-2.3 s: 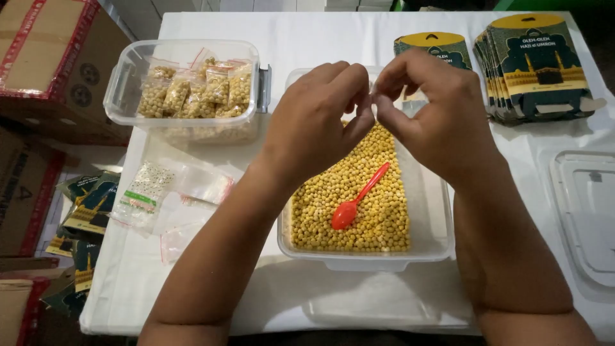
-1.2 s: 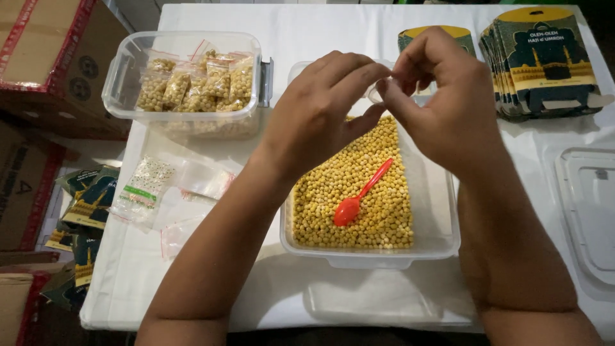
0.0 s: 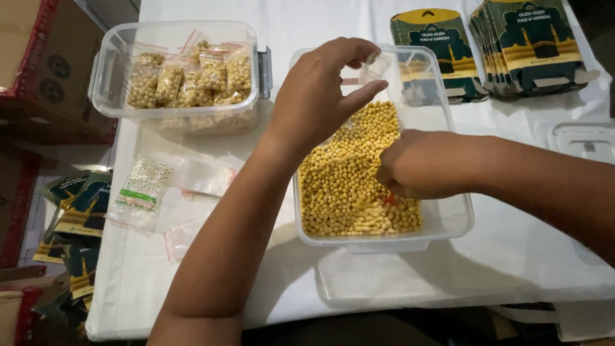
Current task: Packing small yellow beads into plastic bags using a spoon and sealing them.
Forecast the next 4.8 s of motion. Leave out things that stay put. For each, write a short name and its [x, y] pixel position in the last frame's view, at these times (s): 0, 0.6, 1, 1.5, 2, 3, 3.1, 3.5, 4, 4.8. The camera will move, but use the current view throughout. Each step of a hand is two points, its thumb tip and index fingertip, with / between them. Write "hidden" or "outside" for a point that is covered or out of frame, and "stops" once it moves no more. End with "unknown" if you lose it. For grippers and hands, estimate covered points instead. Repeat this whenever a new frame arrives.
red plastic spoon: [389, 199] [408, 148] [447, 84] [440, 63] [423, 100] [441, 84] [456, 61] [445, 56] [399, 125] [412, 125]
small clear zip bag: [371, 72] [367, 73] [371, 87] [374, 86] [363, 70] [370, 76] [372, 79] [375, 84] [371, 59] [368, 72]
left hand: [385, 84]/[375, 52] [389, 88]/[384, 55] [388, 105]/[384, 72] [394, 104]/[388, 71] [388, 77]/[373, 46] [393, 87]/[385, 58] [395, 91]/[387, 61] [398, 100]/[389, 66] [391, 62]/[377, 41] [392, 84]/[383, 51]
right hand: [405, 184]/[405, 194] [414, 143]/[426, 147] [465, 79]/[466, 69] [465, 49]/[475, 50] [442, 90]/[453, 99] [468, 73]/[463, 77] [485, 47]/[488, 50] [472, 37]/[482, 45] [415, 106]/[418, 127] [429, 115]/[427, 118]

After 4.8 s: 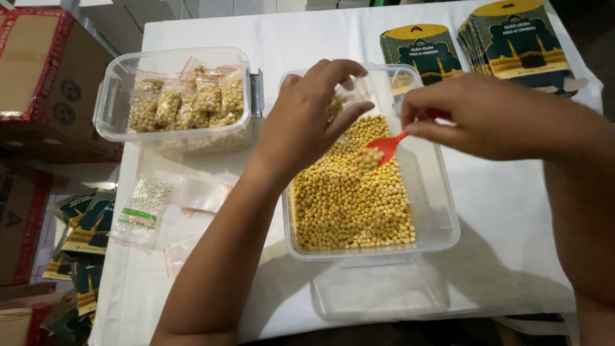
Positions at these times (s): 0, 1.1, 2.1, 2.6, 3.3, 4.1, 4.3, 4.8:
red plastic spoon: [390, 145] [425, 78] [346, 198] [376, 166] [412, 89] [360, 202] [353, 216] [410, 124]
small clear zip bag: [348, 96] [359, 104] [351, 83] [340, 93] [352, 113] [354, 93] [351, 88] [347, 99]
left hand: [371, 106]/[362, 76] [376, 115]/[367, 91] [373, 96]/[358, 66] [371, 104]/[361, 69] [380, 133]/[363, 96] [372, 105]/[356, 80] [370, 97]/[355, 72] [377, 108]/[364, 79]
right hand: [411, 133]/[410, 136] [458, 59]/[468, 68] [364, 191]/[342, 181] [398, 153]/[400, 159] [446, 75]/[452, 77] [379, 192]/[364, 188] [368, 204]/[375, 210] [441, 112]/[441, 113]

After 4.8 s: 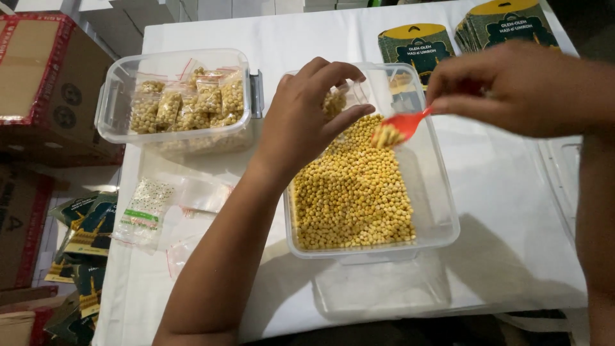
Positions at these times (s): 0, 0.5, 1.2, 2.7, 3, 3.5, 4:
red plastic spoon: [406, 124] [404, 82] [415, 75] [355, 206] stops
small clear zip bag: [344, 100] [348, 106] [351, 105] [360, 103] [365, 104] [365, 102] [353, 95]
left hand: [374, 109]/[360, 80] [378, 124]/[361, 85] [379, 122]/[360, 89] [356, 82]/[352, 87] [357, 86]/[351, 90] [364, 93]/[357, 93] [372, 105]/[349, 70]
right hand: [438, 112]/[437, 113] [435, 65]/[447, 67] [449, 54]/[463, 66] [376, 82]/[376, 87] [379, 84]/[381, 89] [367, 91]/[373, 94] [374, 79]/[377, 85]

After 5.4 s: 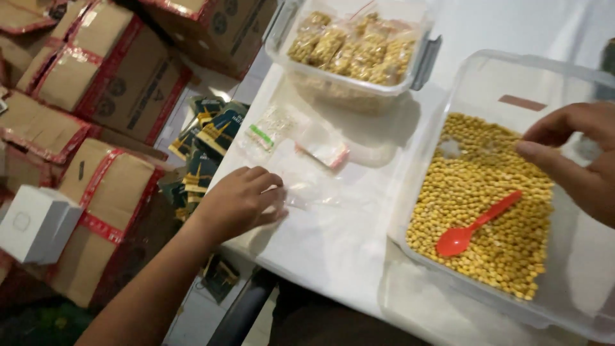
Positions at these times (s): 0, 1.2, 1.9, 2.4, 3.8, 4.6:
small clear zip bag: [293, 196] outside outside outside outside outside
left hand: [286, 211]/[285, 197] [580, 126]/outside [571, 119]/outside outside/[588, 146] [596, 133]/[580, 132] [613, 145]/outside
right hand: [518, 144]/[528, 145] [588, 145]/[584, 144] [604, 135]/[596, 130] [585, 141]/[602, 149] [613, 127]/[610, 148] outside

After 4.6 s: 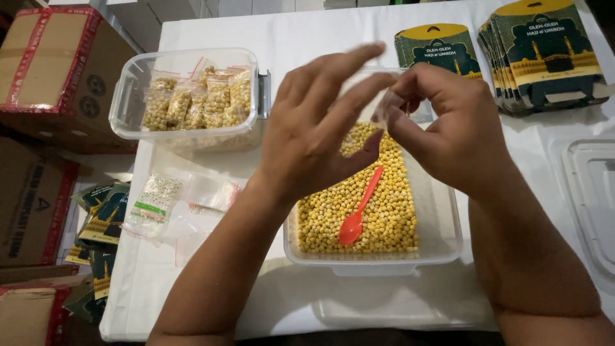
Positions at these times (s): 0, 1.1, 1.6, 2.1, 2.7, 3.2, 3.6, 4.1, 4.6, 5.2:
red plastic spoon: [358, 213] [358, 213] [356, 225] [335, 227] [405, 165] [421, 116] [427, 121] [430, 106] [346, 218] [400, 178]
small clear zip bag: [386, 110] [365, 97] [358, 85] [359, 90] [366, 112] [363, 130] [371, 129] [371, 124] [354, 88] [362, 102]
left hand: [382, 124]/[390, 72] [371, 116]/[362, 81] [365, 103]/[355, 73] [366, 106]/[361, 76] [381, 129]/[373, 102] [393, 145]/[385, 106] [395, 149]/[390, 109] [393, 139]/[386, 104] [362, 95]/[357, 77] [376, 114]/[365, 88]
right hand: [386, 107]/[391, 113] [404, 106]/[401, 113] [350, 186]/[366, 199] [349, 215]/[362, 219] [433, 152]/[442, 159] [452, 110]/[469, 103] [464, 116]/[481, 119] [478, 102]/[503, 128] [385, 214]/[368, 210] [422, 172]/[425, 176]

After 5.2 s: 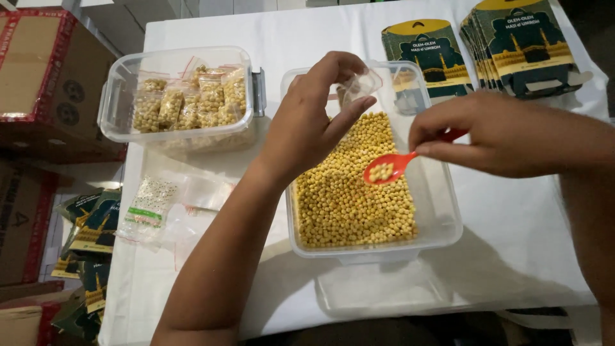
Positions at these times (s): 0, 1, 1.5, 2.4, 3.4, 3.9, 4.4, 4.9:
red plastic spoon: [397, 163] [420, 108] [413, 95] [372, 177] [395, 164] [434, 89] [431, 92] [380, 172]
small clear zip bag: [358, 89] [368, 119] [358, 89] [354, 77] [359, 96] [370, 115] [369, 116] [363, 80]
left hand: [373, 100]/[361, 76] [393, 138]/[381, 100] [370, 91]/[359, 82] [367, 91]/[354, 67] [382, 106]/[365, 81] [393, 131]/[376, 99] [390, 131]/[374, 96] [373, 94]/[361, 75]
right hand: [417, 156]/[420, 161] [458, 96]/[451, 93] [461, 82]/[480, 106] [391, 167]/[398, 177] [414, 152]/[421, 158] [469, 73]/[475, 76] [457, 72]/[484, 73] [412, 162]/[402, 159]

